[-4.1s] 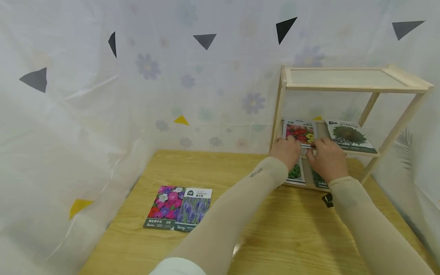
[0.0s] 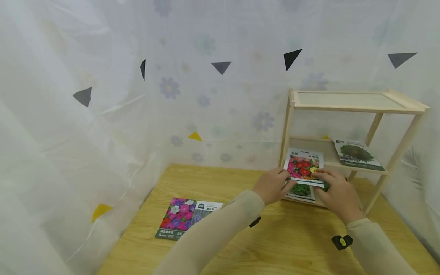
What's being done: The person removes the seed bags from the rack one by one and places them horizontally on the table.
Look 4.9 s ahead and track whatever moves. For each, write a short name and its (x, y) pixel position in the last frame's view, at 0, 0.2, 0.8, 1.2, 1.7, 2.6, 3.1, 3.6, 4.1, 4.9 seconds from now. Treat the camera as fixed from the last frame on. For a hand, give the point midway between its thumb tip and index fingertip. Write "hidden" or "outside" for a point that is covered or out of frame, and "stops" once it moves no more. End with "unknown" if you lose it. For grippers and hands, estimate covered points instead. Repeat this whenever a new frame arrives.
white seed bag with red and yellow flowers: hidden (302, 170) (296, 178) (292, 189) (285, 197) (263, 206) (253, 216) (249, 222) (247, 225) (242, 225)

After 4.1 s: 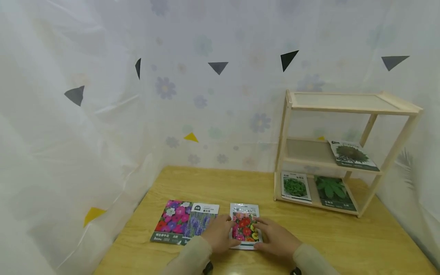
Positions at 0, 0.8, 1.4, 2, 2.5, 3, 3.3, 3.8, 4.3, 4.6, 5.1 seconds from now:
white seed bag with red and yellow flowers: (245, 226) (244, 224) (239, 220) (237, 220) (238, 221) (239, 221) (247, 229) stops
left hand: (241, 235) (238, 238) (232, 240) (231, 241) (231, 241) (234, 241) (242, 240) (260, 234) (281, 214) (295, 205) (318, 186)
right hand: (255, 236) (247, 237) (239, 239) (238, 239) (238, 238) (238, 236) (248, 231) (284, 222) (308, 210) (320, 200) (337, 184)

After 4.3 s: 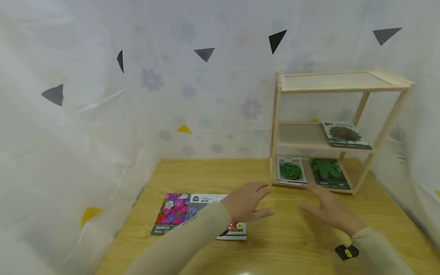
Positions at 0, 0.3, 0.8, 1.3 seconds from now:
left hand: (276, 201) (289, 191) (310, 171) (327, 166)
right hand: (303, 195) (314, 184) (330, 167) (339, 151)

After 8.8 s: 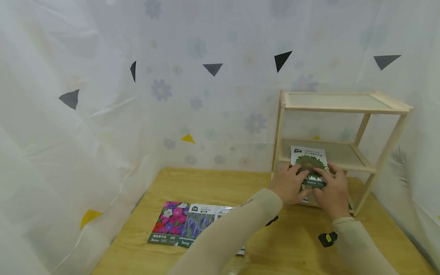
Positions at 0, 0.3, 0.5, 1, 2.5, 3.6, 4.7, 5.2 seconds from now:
sunflower seed bag: hidden (310, 169) (309, 169) (307, 175) (282, 202) (265, 230) (262, 230) (262, 230)

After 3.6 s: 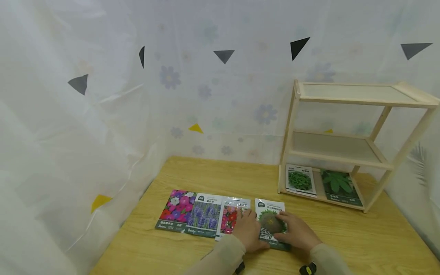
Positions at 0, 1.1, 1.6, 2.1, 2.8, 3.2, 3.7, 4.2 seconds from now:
left hand: (266, 239) (264, 235) (263, 234) (264, 231) (274, 209) (289, 199) (302, 196) (301, 198)
right hand: (275, 226) (273, 225) (273, 225) (274, 221) (287, 212) (304, 199) (307, 192) (309, 189)

